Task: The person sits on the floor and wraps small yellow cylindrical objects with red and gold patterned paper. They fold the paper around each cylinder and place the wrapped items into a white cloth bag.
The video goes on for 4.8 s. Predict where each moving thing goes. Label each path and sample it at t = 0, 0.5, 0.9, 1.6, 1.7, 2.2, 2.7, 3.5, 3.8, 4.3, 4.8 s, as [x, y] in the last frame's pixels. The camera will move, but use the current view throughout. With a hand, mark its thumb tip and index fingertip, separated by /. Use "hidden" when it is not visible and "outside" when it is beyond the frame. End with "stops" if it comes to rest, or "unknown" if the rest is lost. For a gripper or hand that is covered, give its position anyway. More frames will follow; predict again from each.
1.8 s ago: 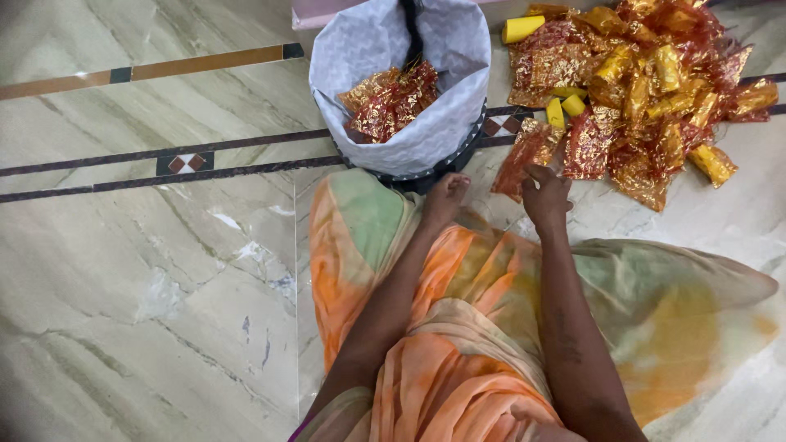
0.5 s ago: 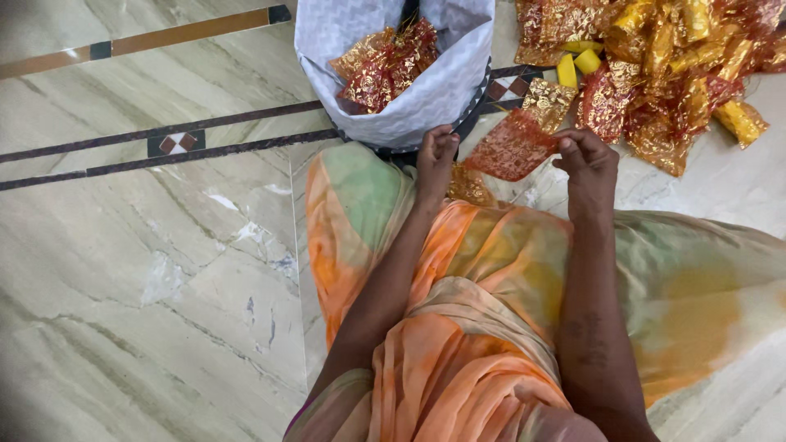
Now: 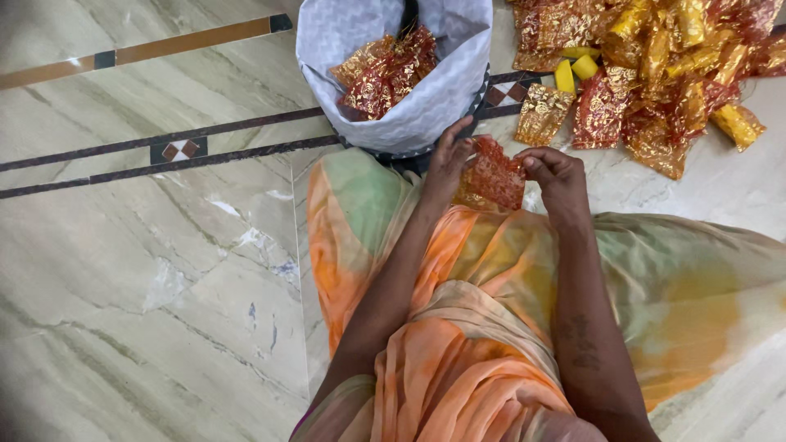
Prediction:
red and gold patterned pouch: [494, 174] [480, 162] [492, 156] [469, 163] [461, 184] [481, 174] [457, 145] [533, 181] [513, 193] [519, 184] [527, 210]
left hand: [465, 142]/[468, 121] [435, 132]/[430, 123] [427, 137]/[416, 136] [451, 126]/[444, 126] [448, 124]/[442, 124] [505, 175]/[503, 165] [486, 169]/[493, 162] [621, 302]/[637, 279] [637, 311]/[650, 286] [667, 319]/[675, 285] [517, 187]/[519, 167]
right hand: [526, 159]/[518, 157] [540, 161]/[529, 159] [552, 163]/[543, 170] [477, 189]/[475, 195] [480, 185]/[476, 193] [547, 144]/[540, 151] [504, 168]/[501, 175] [581, 141]/[580, 144] [572, 143]/[568, 148] [571, 142]/[566, 147] [532, 150]/[528, 155]

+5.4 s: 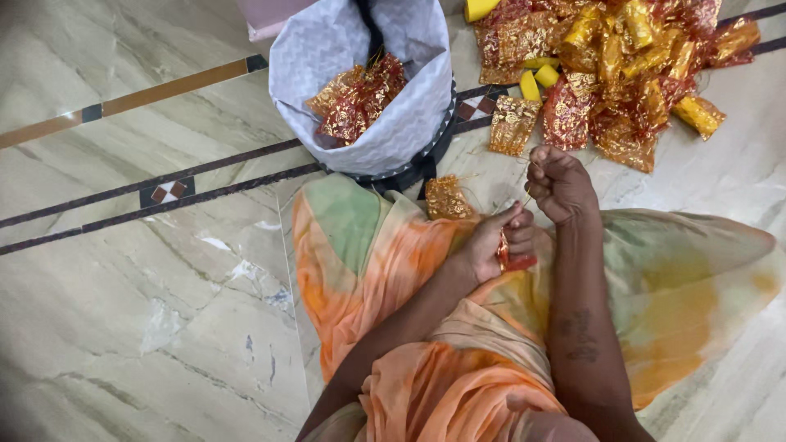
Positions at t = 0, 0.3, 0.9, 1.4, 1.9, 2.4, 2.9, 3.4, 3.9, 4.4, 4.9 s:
red and gold patterned pouch: [513, 252] [503, 227] [498, 222] [472, 267] [415, 190] [355, 108] stops
orange and gold patterned pouch: [448, 199] [448, 199] [448, 199] [448, 199] [448, 199] [446, 189] [440, 185] [456, 185] [458, 184] [438, 169] [442, 184]
left hand: [533, 225]/[532, 224] [506, 223]/[501, 209] [506, 219]/[508, 221] [488, 208]/[494, 222] unknown
right hand: [543, 158]/[543, 158] [532, 159]/[529, 165] [533, 157]/[530, 164] [529, 157]/[528, 162] [493, 168]/[488, 170] [458, 198]/[461, 180] [462, 188]/[465, 174] [492, 154]/[464, 155] [487, 160]/[475, 165] [516, 147]/[507, 144] [466, 171]/[455, 164]

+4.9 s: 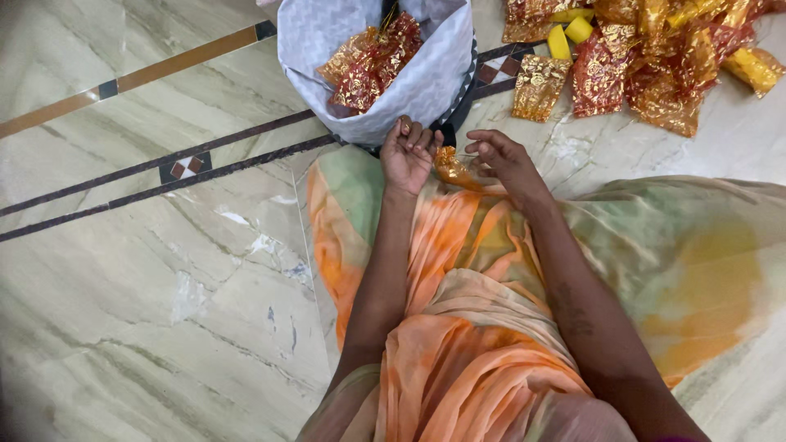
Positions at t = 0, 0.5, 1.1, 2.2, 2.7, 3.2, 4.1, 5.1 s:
orange and gold patterned pouch: [451, 165] [454, 165] [485, 181] [483, 162] [477, 171] [479, 168] [482, 161] [436, 167]
left hand: [399, 120]/[404, 136] [393, 122]/[400, 128] [444, 133]/[449, 113] [483, 167]/[487, 155] [491, 169]/[497, 159] [478, 163]/[478, 160] [461, 157]/[463, 143] [493, 174]/[496, 168]
right hand: [481, 146]/[469, 138] [481, 156]/[484, 169] [515, 127]/[510, 142] [526, 123]/[522, 137] [535, 125]/[530, 133] [515, 128]/[509, 140] [541, 125]/[541, 127] [548, 123]/[544, 134]

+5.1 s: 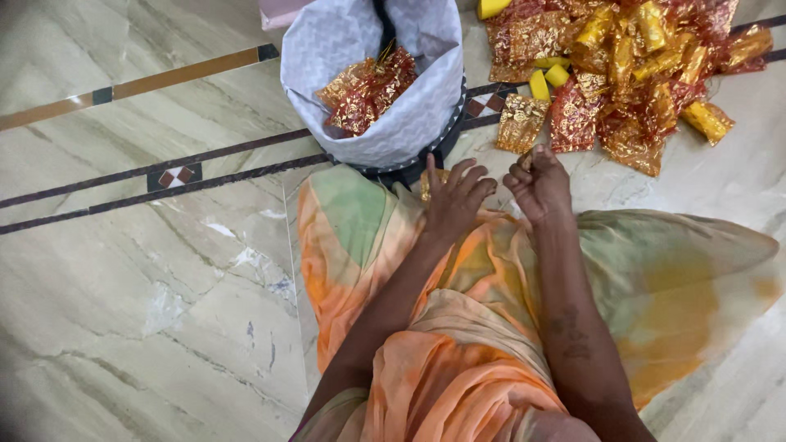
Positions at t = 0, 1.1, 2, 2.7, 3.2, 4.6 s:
orange and gold patterned pouch: [432, 184] hidden [442, 183] [355, 78] stops
orange and gold patterned pouch: [522, 123] [522, 123] [522, 123] [521, 133] [486, 176] [479, 176]
left hand: [486, 194]/[489, 189] [442, 189]/[435, 197] [453, 167]/[452, 174] [438, 116]/[437, 106] [475, 183]/[471, 171] [469, 177]/[471, 170]
right hand: [538, 149]/[534, 159] [451, 189]/[448, 198] [507, 153]/[499, 161] [503, 180]/[506, 156] [489, 182]/[485, 184] [482, 182]/[485, 183]

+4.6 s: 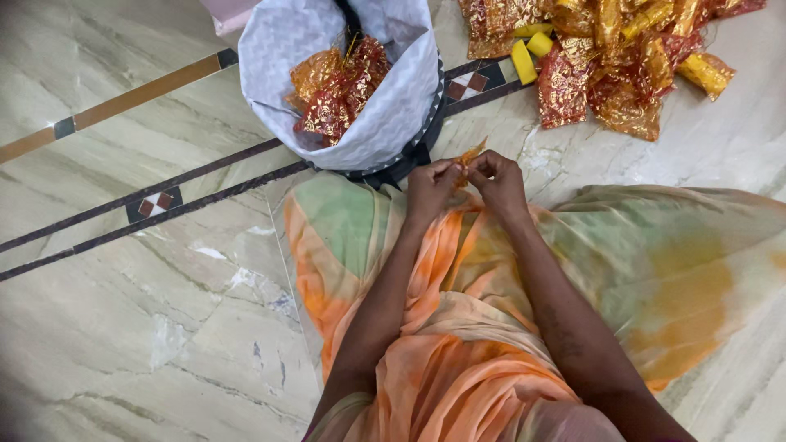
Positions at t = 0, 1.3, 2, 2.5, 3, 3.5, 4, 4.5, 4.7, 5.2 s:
orange and gold patterned pouch: [465, 165] [445, 162] [436, 162] [430, 161] [455, 147] [458, 178] [441, 173] [439, 170] [440, 169] [446, 168]
small yellow cylinder: [523, 63] [500, 127] [477, 170] [464, 164] [465, 156] [460, 183] [442, 180] [438, 177] [440, 175] [447, 172]
left hand: [457, 166]/[458, 158] [446, 162]/[442, 158] [449, 165]/[448, 156] [458, 167]/[457, 159] [466, 172]/[469, 167] [458, 169]/[457, 155] [431, 154]/[432, 150] [426, 149]/[430, 147] [428, 150]/[432, 148] [412, 146]/[424, 147]
right hand: [470, 169]/[474, 170] [508, 131]/[509, 118] [482, 168]/[480, 156] [483, 172]/[477, 153] [474, 172]/[482, 157] [478, 167]/[477, 153] [480, 169]/[471, 174] [500, 139]/[485, 139] [473, 161]/[471, 145] [485, 157]/[480, 171]

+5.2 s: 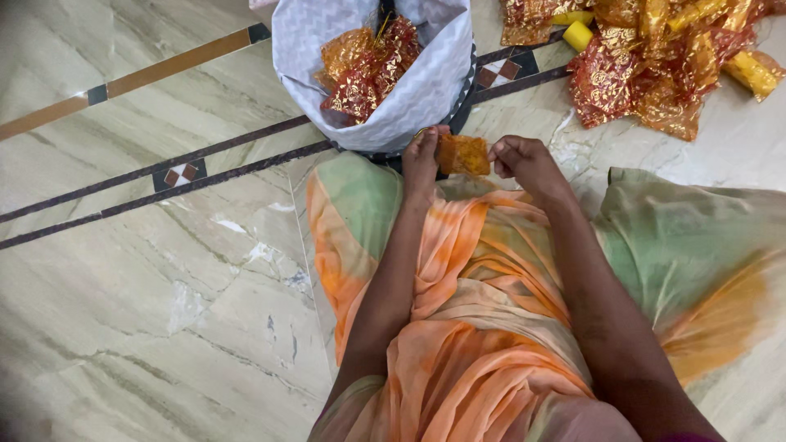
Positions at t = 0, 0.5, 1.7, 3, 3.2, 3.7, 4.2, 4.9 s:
orange and gold patterned pouch: [463, 155] [533, 144] [499, 153] [521, 187] [509, 185] [480, 181] [451, 176] [474, 207]
left hand: [429, 131]/[441, 133] [463, 154]/[467, 160] [486, 185]/[486, 143] [524, 178]/[516, 177] [510, 167]/[513, 164] [522, 182]/[508, 188] [441, 134]/[446, 152] [489, 163]/[487, 176]
right hand: [504, 144]/[497, 158] [574, 104]/[563, 121] [516, 125]/[508, 138] [544, 125]/[536, 132] [544, 120]/[538, 125] [533, 128]/[525, 141] [571, 98]/[568, 86] [514, 135]/[510, 138]

